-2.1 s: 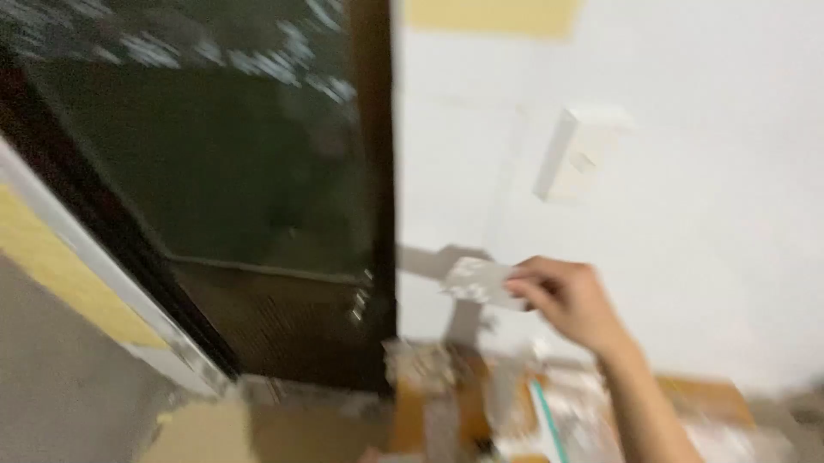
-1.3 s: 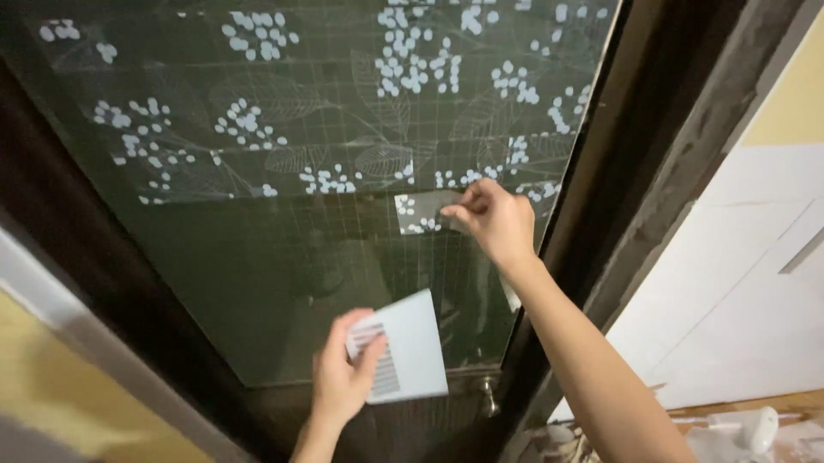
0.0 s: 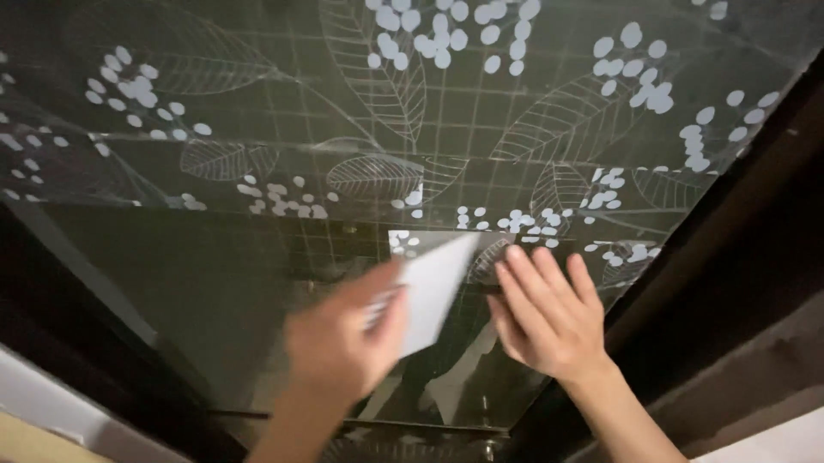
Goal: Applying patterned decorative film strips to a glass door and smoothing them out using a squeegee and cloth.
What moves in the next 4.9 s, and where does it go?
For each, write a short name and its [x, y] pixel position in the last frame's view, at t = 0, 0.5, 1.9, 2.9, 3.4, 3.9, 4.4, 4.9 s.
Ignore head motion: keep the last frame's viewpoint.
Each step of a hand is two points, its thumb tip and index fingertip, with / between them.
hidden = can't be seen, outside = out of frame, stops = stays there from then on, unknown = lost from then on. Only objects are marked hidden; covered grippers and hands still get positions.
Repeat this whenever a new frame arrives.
small patterned film strip: [471, 260] [456, 255] [439, 302] [449, 249] [453, 251] [451, 250] [440, 249] [453, 243]
white plastic squeegee: [425, 296] [355, 299] [424, 348] [383, 358] [388, 350] [394, 348] [390, 351] [409, 332]
left hand: [398, 289]/[401, 266] [323, 292]/[319, 271] [416, 321]/[413, 327] [408, 302]/[426, 260] [419, 302]/[429, 260] [422, 299]/[429, 255] [425, 298]/[432, 247] [418, 300]/[414, 256]
right hand: [493, 295]/[500, 266] [469, 292]/[456, 271] [468, 307]/[472, 312] [448, 315]/[459, 259] [463, 314]/[471, 263] [455, 306]/[467, 256] [435, 308]/[446, 256] [449, 319]/[453, 285]

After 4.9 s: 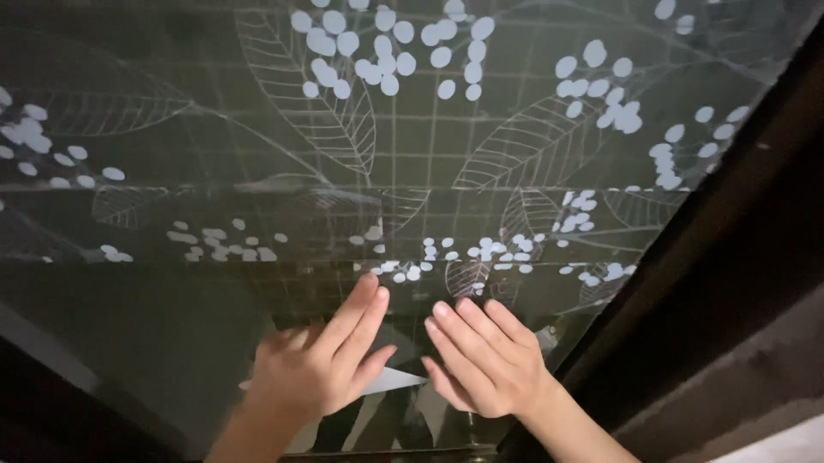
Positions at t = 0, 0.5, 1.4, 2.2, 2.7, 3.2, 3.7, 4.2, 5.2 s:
white plastic squeegee: [384, 379] [386, 371] [342, 333] [352, 347] [385, 347] [369, 351] [383, 348] [318, 347] [330, 360]
left hand: [391, 341]/[384, 295] [397, 335]/[388, 289] [346, 304]/[318, 311] [336, 337]/[317, 330] [402, 323]/[385, 318] [358, 305]/[341, 327] [388, 309]/[367, 310] [308, 295]/[290, 306] [318, 313]/[311, 322]
right hand: [425, 361]/[427, 323] [401, 335]/[426, 282] [429, 328]/[445, 289] [427, 323]/[447, 285] [496, 369]/[515, 313] [558, 362]/[576, 300] [582, 345]/[599, 311] [443, 326]/[433, 302] [424, 326]/[417, 298]

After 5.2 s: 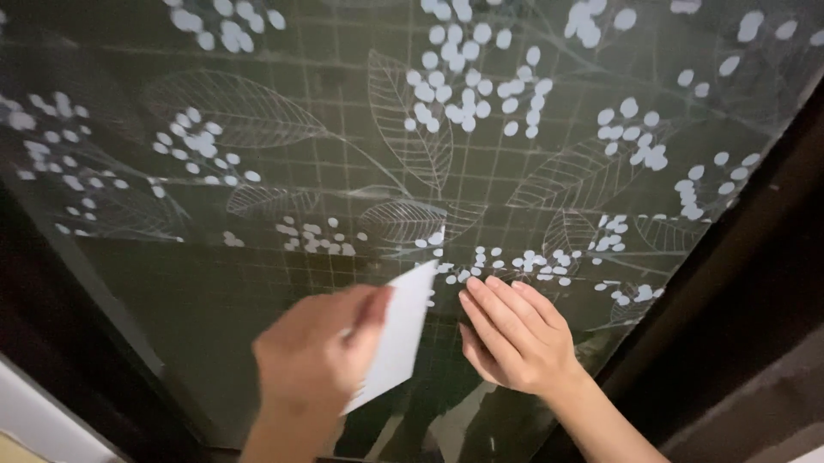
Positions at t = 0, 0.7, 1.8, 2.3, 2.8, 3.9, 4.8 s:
white plastic squeegee: [390, 337] [419, 359] [404, 364] [411, 363] [410, 381] [496, 348] [502, 350]
left hand: [385, 296]/[376, 306] [440, 349]/[431, 286] [442, 338]/[429, 281] [442, 341]/[430, 282] [440, 346]/[430, 286] [505, 346]/[507, 286] [503, 338]/[510, 283]
right hand: [466, 322]/[462, 295] [437, 342]/[461, 288] [432, 336]/[451, 289] [424, 334]/[436, 283] [502, 342]/[525, 304] [520, 343]/[536, 305] [524, 308]/[553, 267]

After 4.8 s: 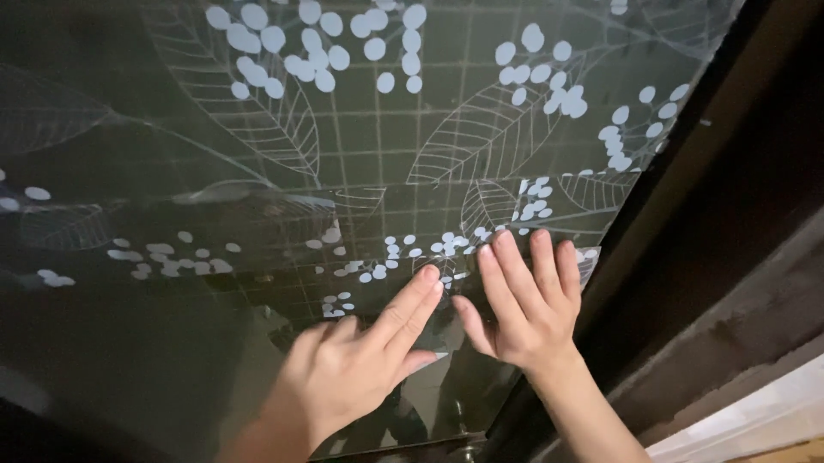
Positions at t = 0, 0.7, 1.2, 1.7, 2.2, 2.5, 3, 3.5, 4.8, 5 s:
white plastic squeegee: [435, 358] [410, 380] [427, 362] [438, 358] [400, 352] [380, 373] [367, 368] [352, 370] [265, 378] [235, 387]
left hand: [437, 340]/[435, 280] [441, 336]/[429, 263] [449, 330]/[430, 254] [456, 332]/[433, 260] [415, 317]/[371, 245] [382, 335]/[344, 262] [367, 335]/[336, 275] [364, 318]/[329, 260] [301, 316]/[253, 248] [258, 320]/[204, 257]
right hand: [457, 302]/[483, 251] [447, 296]/[472, 228] [508, 274]/[529, 222] [482, 297]/[513, 229] [432, 326]/[463, 242] [439, 323]/[473, 233] [503, 306]/[544, 235] [466, 314]/[495, 244] [326, 325]/[295, 263] [314, 316]/[278, 257]

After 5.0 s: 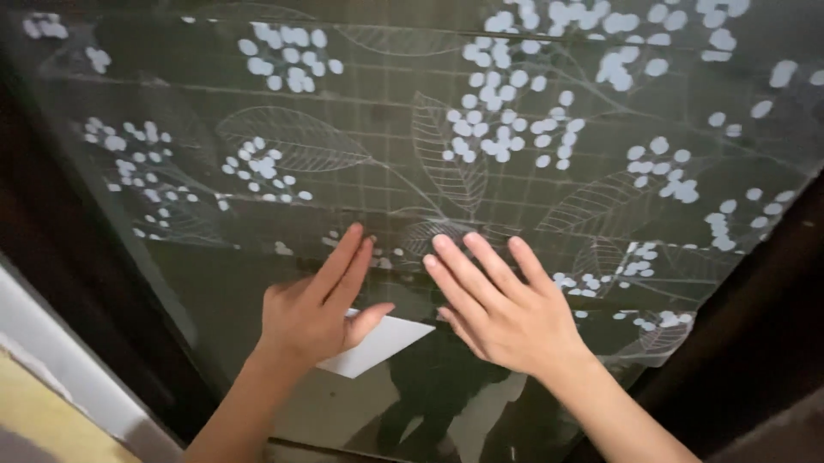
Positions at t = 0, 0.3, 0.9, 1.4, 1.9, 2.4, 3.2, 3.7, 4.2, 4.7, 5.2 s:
white plastic squeegee: [376, 345] [337, 339] [297, 336] [325, 332] [328, 339] [350, 344] [350, 355] [423, 405] [447, 388] [461, 441] [488, 433]
left hand: [397, 302]/[375, 248] [315, 292]/[308, 243] [321, 284]/[317, 255] [365, 287]/[353, 237] [366, 289]/[356, 235] [391, 307]/[394, 254] [392, 309]/[397, 254] [473, 387]/[493, 330] [497, 377]/[517, 315] [502, 424]/[530, 368] [529, 415]/[539, 361]
right hand: [438, 308]/[429, 257] [432, 310]/[428, 257] [389, 304]/[383, 253] [388, 302]/[384, 252] [421, 318]/[429, 261] [469, 299]/[480, 253] [488, 312]/[508, 256] [546, 355]/[572, 301] [585, 352]/[605, 310] [603, 333]/[631, 308] [562, 346]/[570, 313]

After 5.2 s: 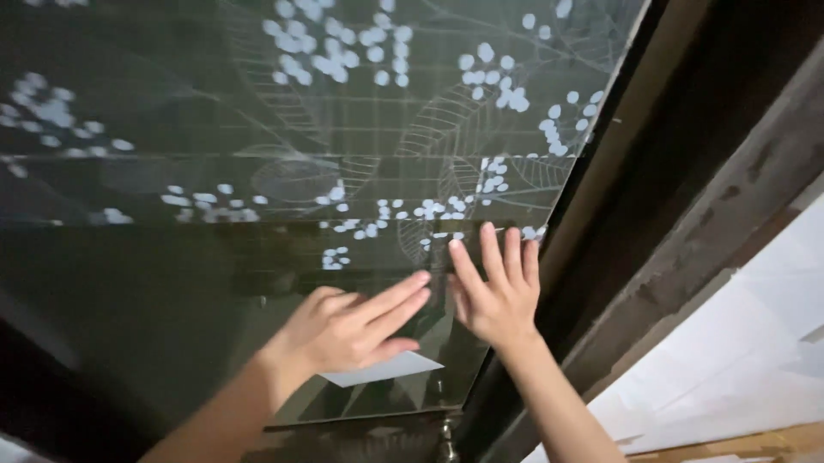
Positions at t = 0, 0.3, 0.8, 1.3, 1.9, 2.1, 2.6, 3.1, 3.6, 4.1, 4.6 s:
white plastic squeegee: [381, 368] [397, 342] [403, 333] [398, 338] [390, 335] [404, 331] [400, 339] [407, 335] [398, 308] [385, 290] [370, 337]
left hand: [419, 342]/[423, 291] [410, 323]/[415, 278] [406, 323]/[413, 274] [407, 320]/[412, 273] [417, 349]/[418, 280] [438, 350]/[442, 267] [445, 326]/[457, 236] [441, 323]/[452, 244] [430, 296]/[439, 244] [394, 252]/[388, 244] [393, 323]/[392, 270]
right hand: [450, 276]/[452, 244] [436, 294]/[450, 261] [429, 300]/[447, 251] [429, 293]/[446, 249] [431, 297]/[449, 251] [437, 293]/[452, 248] [439, 290]/[453, 249] [447, 275]/[455, 237] [456, 275]/[457, 232] [514, 267]/[517, 244] [445, 289]/[454, 253]

